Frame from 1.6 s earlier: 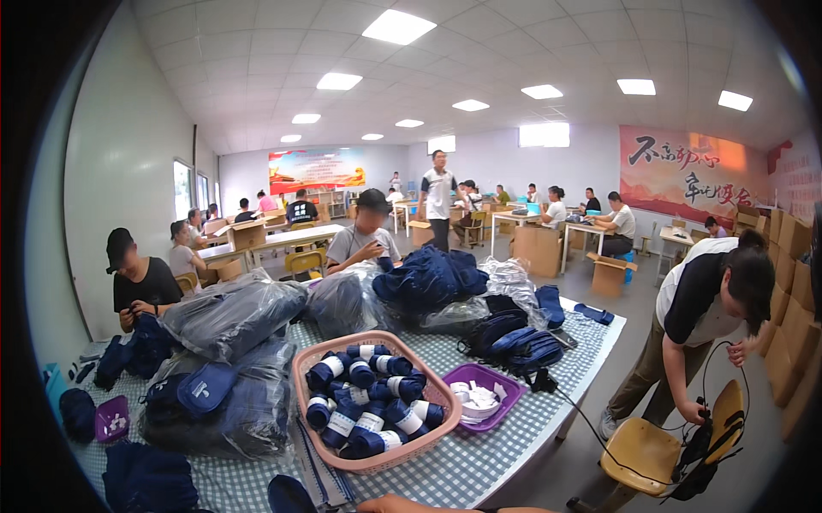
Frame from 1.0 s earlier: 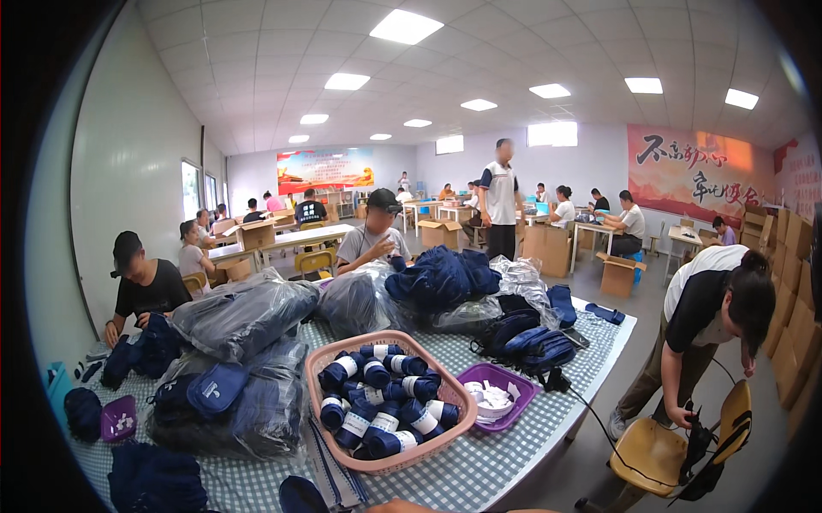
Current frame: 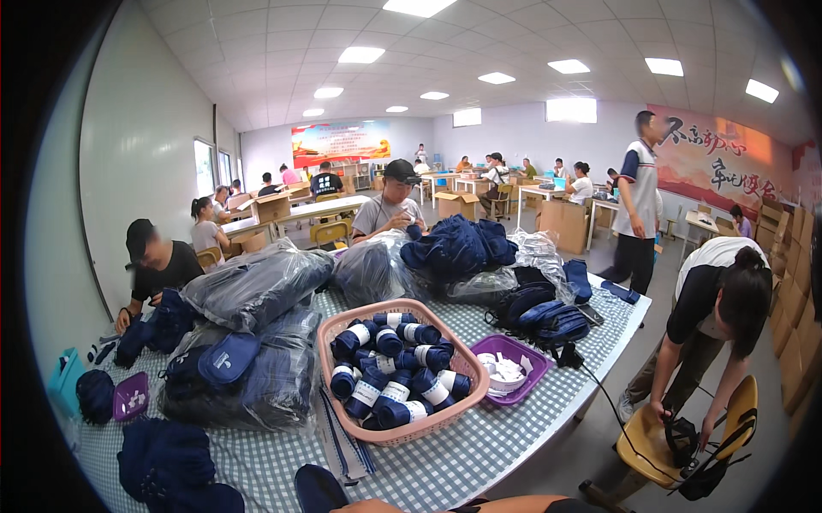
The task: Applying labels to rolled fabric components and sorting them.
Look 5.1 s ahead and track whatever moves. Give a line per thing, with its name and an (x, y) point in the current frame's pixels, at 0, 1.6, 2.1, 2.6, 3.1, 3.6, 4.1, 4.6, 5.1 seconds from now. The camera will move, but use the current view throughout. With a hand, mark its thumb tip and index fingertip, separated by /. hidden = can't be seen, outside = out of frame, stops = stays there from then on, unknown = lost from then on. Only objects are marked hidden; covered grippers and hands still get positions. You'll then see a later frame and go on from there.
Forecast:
navy blue sock pair: (322, 492) hidden (324, 508) (341, 506) (330, 484) (314, 482) (344, 481) (349, 480) (328, 500)
right hand: outside outside outside outside (363, 502)/(358, 487) (357, 505)/(359, 485) (367, 491)/(380, 474) (368, 497)/(367, 478) outside/(352, 512)

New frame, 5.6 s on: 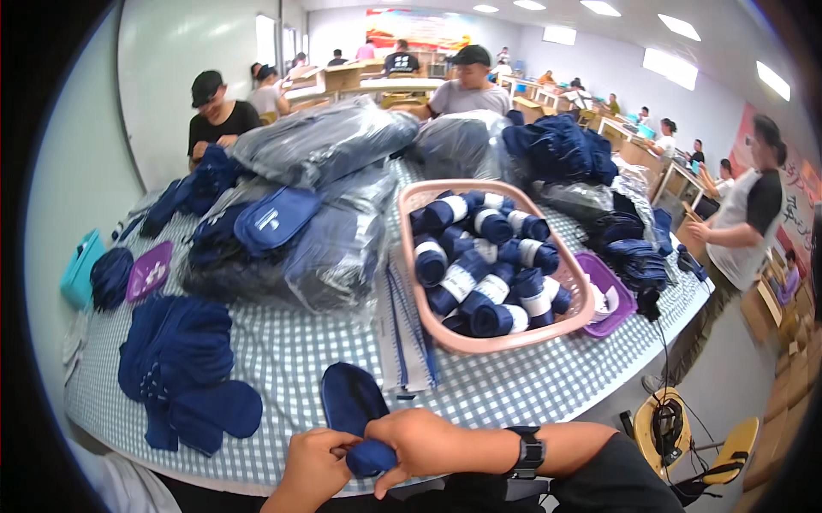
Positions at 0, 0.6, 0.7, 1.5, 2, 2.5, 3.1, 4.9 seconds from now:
navy blue sock pair: (357, 421) (348, 422) (349, 414) (350, 383) (342, 385) (335, 392) (342, 407) (346, 402)
left hand: (364, 454)/(358, 442) (315, 481)/(319, 464) (244, 502)/(277, 471) (284, 491)/(285, 462) (356, 469)/(345, 465) (345, 466)/(337, 461) unknown
right hand: (374, 485)/(376, 444) (365, 456)/(363, 434) (362, 454)/(363, 432) (359, 447)/(363, 424) (353, 439)/(355, 424) (349, 438)/(352, 422) (359, 441)/(356, 421) (359, 441)/(359, 417)

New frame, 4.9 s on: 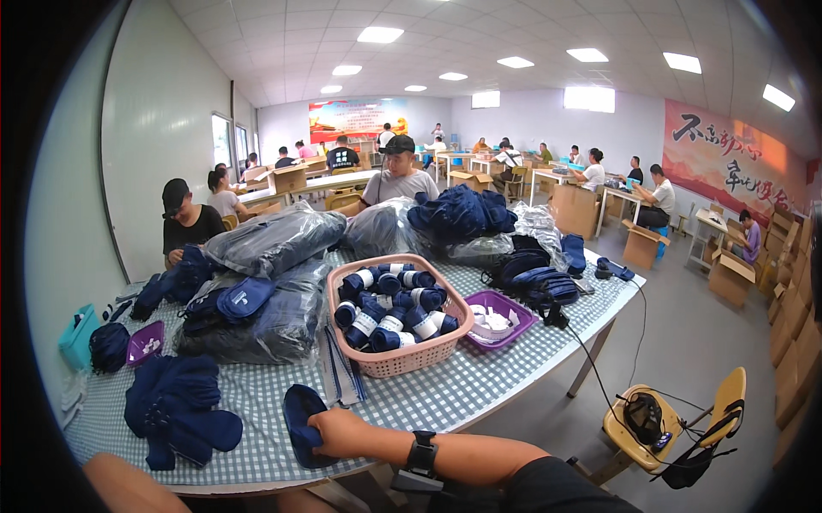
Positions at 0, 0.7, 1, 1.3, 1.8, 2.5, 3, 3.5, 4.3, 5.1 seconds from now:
right hand: (317, 453)/(316, 435) (317, 452)/(315, 440) (316, 451)/(318, 443) (317, 449)/(317, 443) (315, 449)/(316, 442) (317, 477)/(315, 441) (325, 471)/(304, 435) (336, 468)/(308, 446) (367, 458)/(344, 442) (363, 446)/(340, 434)

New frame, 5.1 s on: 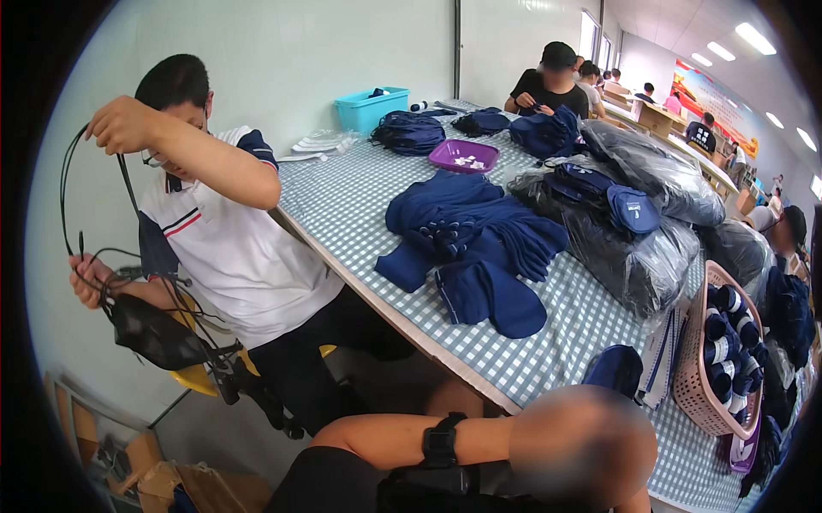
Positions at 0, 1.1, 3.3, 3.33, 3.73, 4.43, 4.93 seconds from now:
navy blue sock pair: (614, 374) (611, 392) (603, 389) (601, 389) (595, 388) (595, 395) (591, 401)
left hand: (589, 438)/(613, 417) (579, 443)/(602, 416) (587, 441)/(607, 423) (584, 437)/(602, 419) (570, 431)/(588, 421) (563, 435)/(575, 427) (556, 457)/(568, 445)
right hand: (610, 444)/(614, 421) (598, 447)/(611, 420) (606, 442)/(613, 422) (603, 440)/(609, 421) (591, 441)/(597, 418) (581, 451)/(587, 431) (576, 470)/(586, 447)

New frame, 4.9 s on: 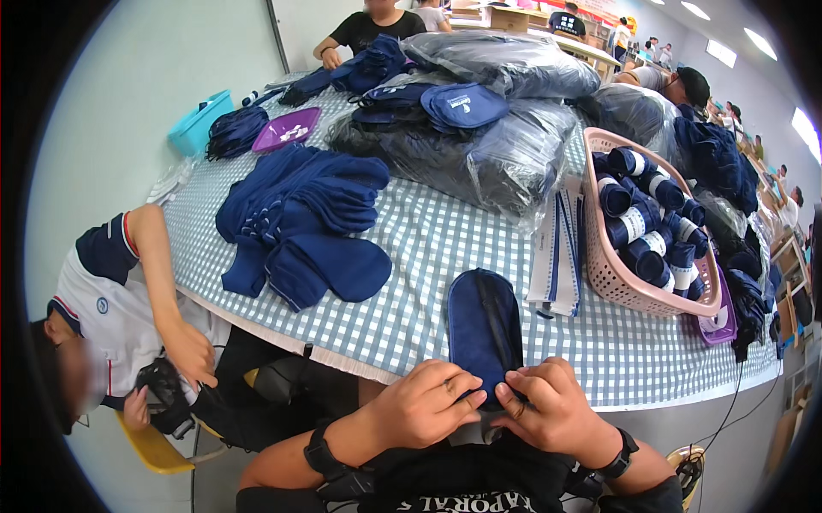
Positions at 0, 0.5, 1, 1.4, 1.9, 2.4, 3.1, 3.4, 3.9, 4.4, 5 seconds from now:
navy blue sock pair: (484, 336) (486, 344) (485, 333) (481, 331) (475, 339) (466, 337) (462, 328) (464, 329) (463, 346) (466, 337) (477, 333)
left hand: (471, 409)/(478, 394) (467, 412)/(474, 395) (458, 383)/(467, 370) (456, 370)/(459, 361) (457, 386)/(461, 374) (452, 375)/(457, 363) (439, 357)/(446, 349) (438, 357)/(446, 347) (436, 370)/(444, 364) (459, 372)/(461, 359) (468, 361)/(463, 361)
right hand: (504, 414)/(499, 390) (487, 416)/(488, 394) (484, 381)/(486, 364) (491, 360)/(498, 359) (475, 389)/(483, 364) (477, 369)/(487, 369) (481, 340)/(495, 346) (478, 366)/(493, 366) (476, 408)/(485, 377) (472, 378)/(481, 365) (497, 338)/(504, 348)

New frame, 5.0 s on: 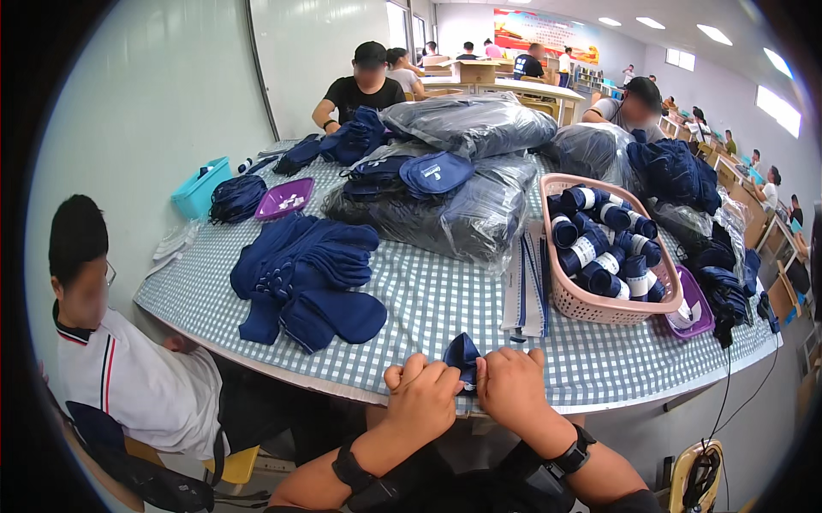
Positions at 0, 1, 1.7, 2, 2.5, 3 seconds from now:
navy blue sock pair: (464, 362) (488, 353) (456, 322) stops
left hand: (458, 385)/(454, 385) (478, 375)/(469, 366) (434, 376)/(406, 328) (418, 398)/(393, 348) (396, 402)/(403, 364) (230, 487)/(238, 489)
right hand: (480, 363)/(487, 372) (491, 365)/(501, 344) (500, 427)/(499, 417) (511, 424)/(523, 424) (510, 388)/(520, 414) (262, 373)/(287, 400)

